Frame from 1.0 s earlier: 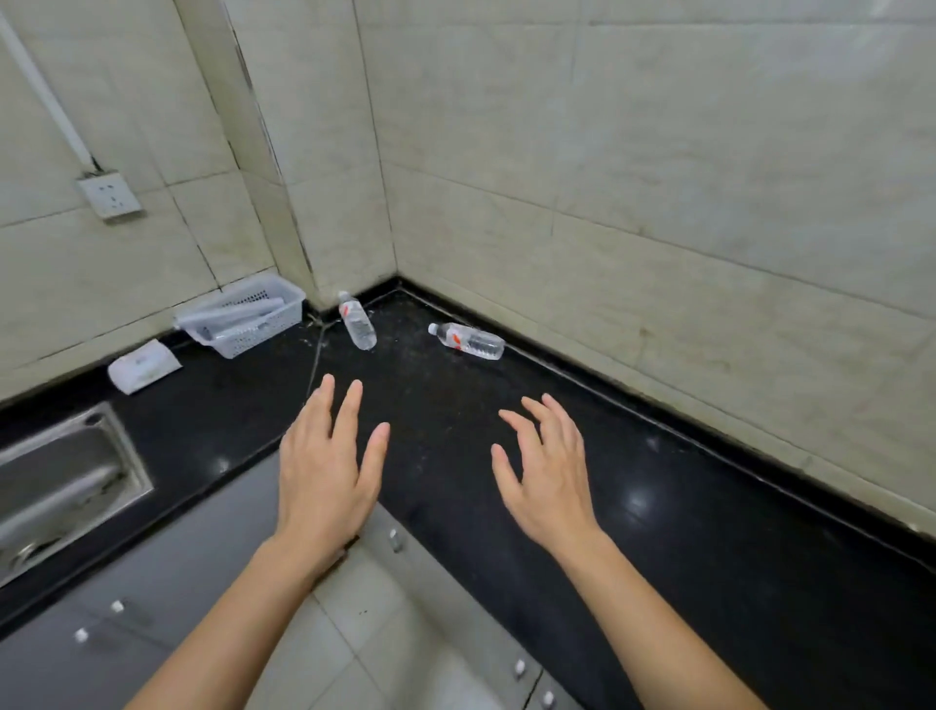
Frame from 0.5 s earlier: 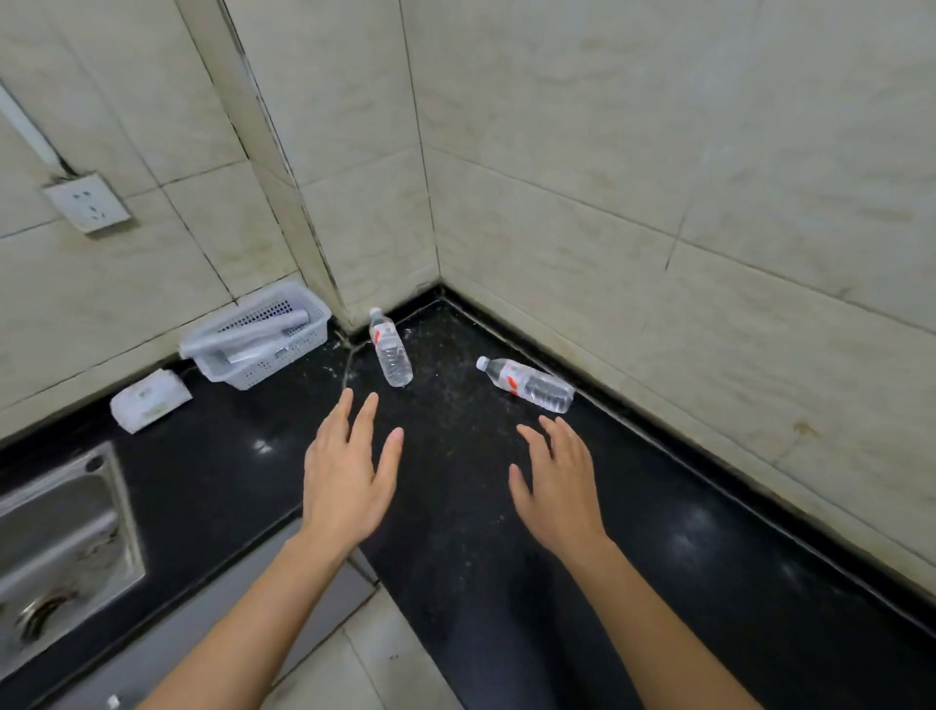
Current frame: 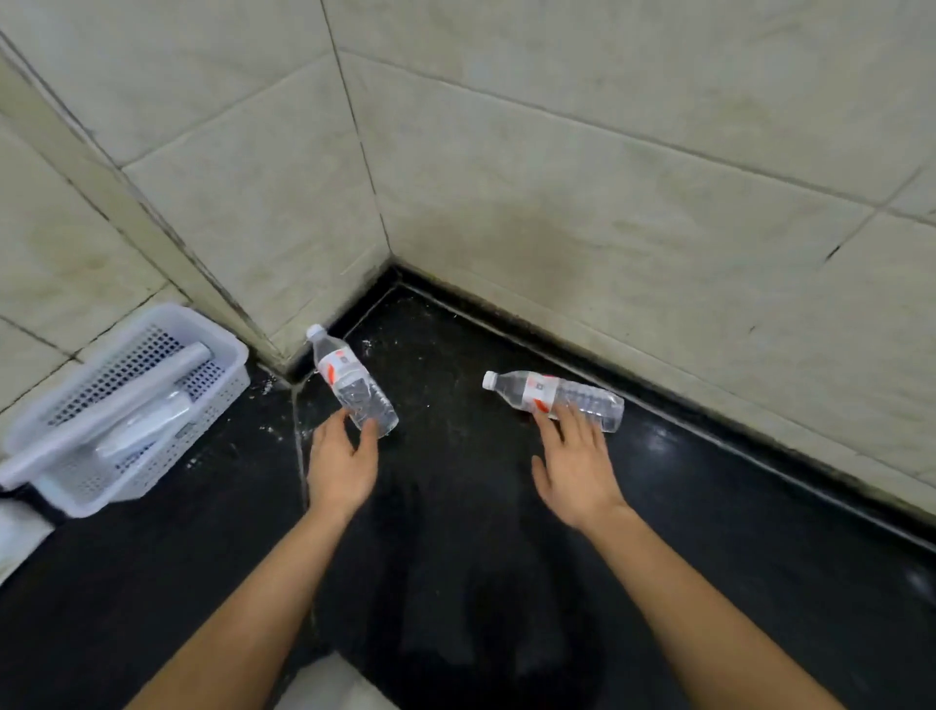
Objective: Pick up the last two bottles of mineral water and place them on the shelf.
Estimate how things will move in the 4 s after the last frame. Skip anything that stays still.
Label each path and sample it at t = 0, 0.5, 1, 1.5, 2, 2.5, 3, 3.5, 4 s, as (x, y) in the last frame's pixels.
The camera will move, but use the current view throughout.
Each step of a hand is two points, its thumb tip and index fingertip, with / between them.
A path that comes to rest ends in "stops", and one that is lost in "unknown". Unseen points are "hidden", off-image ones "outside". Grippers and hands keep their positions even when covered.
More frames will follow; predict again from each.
clear water bottle with white cap and red-white label: (352, 382) (350, 381) (406, 474) (412, 489) (536, 455) outside hidden hidden hidden
clear water bottle with white cap and red-white label: (557, 398) (555, 405) (513, 512) (534, 537) (660, 544) outside hidden hidden hidden
left hand: (373, 420)/(355, 415) (366, 376)/(342, 376) (424, 489)/(391, 430) (439, 475)/(421, 456) (548, 471)/(543, 418) outside unknown
right hand: (537, 459)/(543, 408) (534, 411)/(542, 370) (502, 486)/(516, 478) (507, 510)/(547, 502) (652, 527)/(684, 518) outside unknown

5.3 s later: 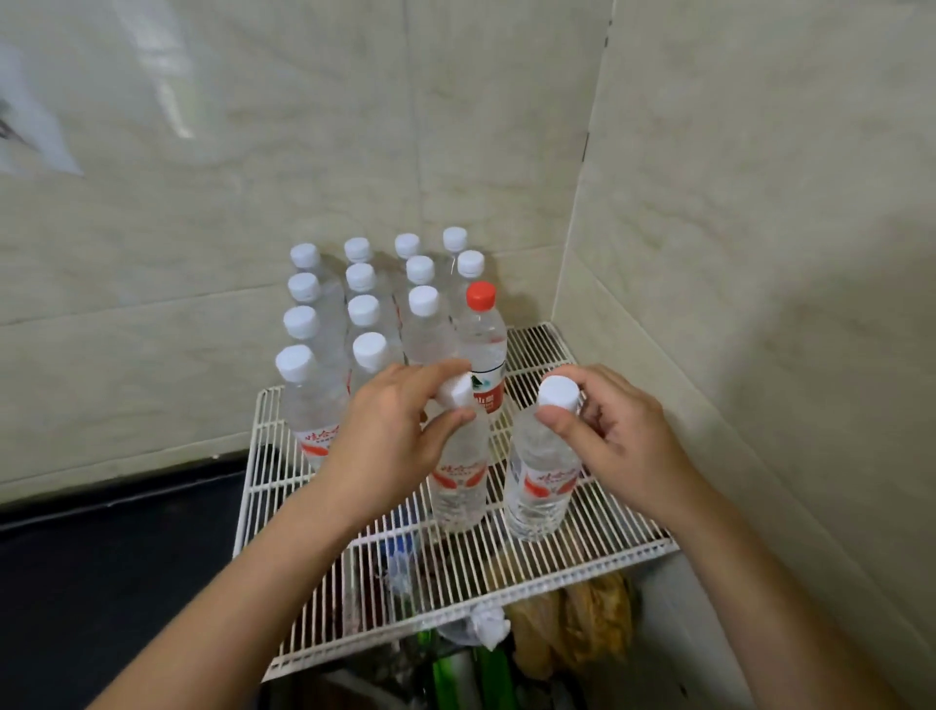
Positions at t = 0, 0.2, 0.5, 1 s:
clear water bottle with white cap and red-white label: (458, 460) (475, 459) (455, 392) (449, 403)
clear water bottle with white cap and red-white label: (544, 463) (544, 451) (513, 399) (505, 396)
left hand: (468, 411)/(463, 363) (491, 398)/(483, 352) (459, 337)/(448, 298) (455, 349)/(441, 315)
right hand: (543, 406)/(541, 376) (532, 374)/(532, 357) (496, 338)/(497, 317) (491, 336)/(497, 314)

